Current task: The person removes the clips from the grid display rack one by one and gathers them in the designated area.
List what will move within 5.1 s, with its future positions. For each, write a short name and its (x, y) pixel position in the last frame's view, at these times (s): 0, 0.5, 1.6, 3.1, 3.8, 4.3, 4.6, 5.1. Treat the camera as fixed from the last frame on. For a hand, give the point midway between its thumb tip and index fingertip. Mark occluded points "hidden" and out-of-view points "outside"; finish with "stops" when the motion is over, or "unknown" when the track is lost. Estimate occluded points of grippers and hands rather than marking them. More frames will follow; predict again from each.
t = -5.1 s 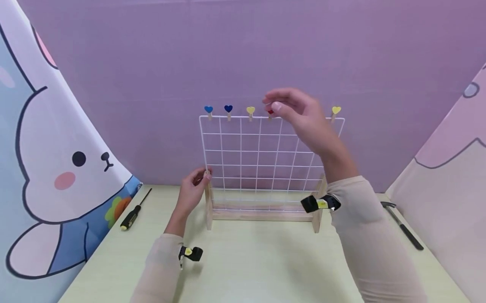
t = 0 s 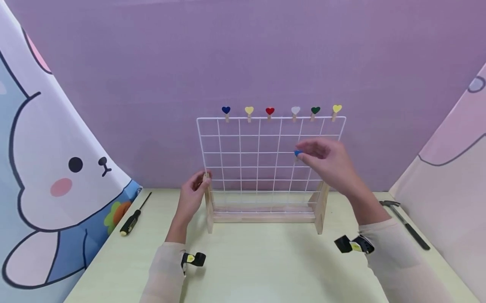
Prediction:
light blue heart clip: (297, 155) (321, 177) (337, 213) (332, 220) stops
right hand: (296, 152) (319, 177) (336, 212) (329, 220) (330, 220) (337, 208) (348, 189) (351, 164)

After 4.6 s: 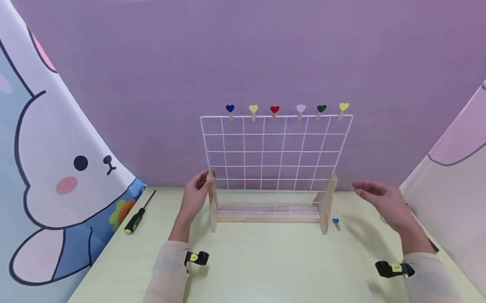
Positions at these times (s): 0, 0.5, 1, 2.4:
right hand: (354, 189) (358, 164) (344, 139) (277, 96)

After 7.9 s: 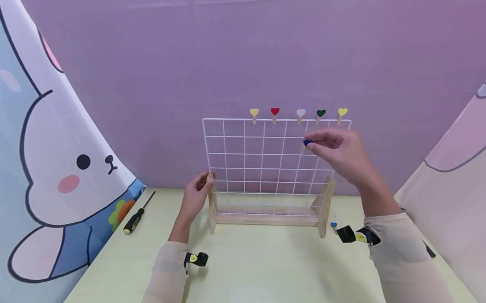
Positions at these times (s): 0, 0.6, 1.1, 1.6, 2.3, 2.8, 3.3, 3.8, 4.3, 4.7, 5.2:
dark blue heart clip: (307, 145) (322, 173) (333, 199) (340, 221) (341, 238) (341, 239) stops
right hand: (305, 143) (319, 173) (331, 198) (338, 220) (339, 238) (338, 241) (337, 239) (337, 240) (337, 240) (337, 240) (343, 236)

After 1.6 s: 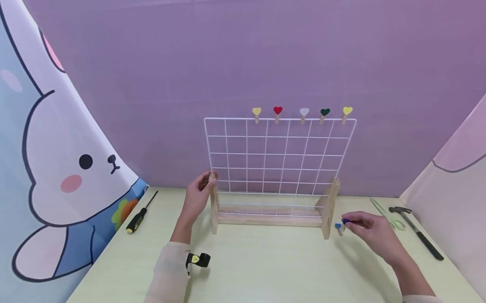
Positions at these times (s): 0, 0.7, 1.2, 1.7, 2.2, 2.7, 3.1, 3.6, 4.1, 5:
dark blue heart clip: (345, 223) (346, 240) (346, 241) stops
right hand: (343, 221) (343, 239) (342, 242) (342, 240) (341, 241) (341, 242) (341, 242) (347, 237) (362, 208) (349, 149)

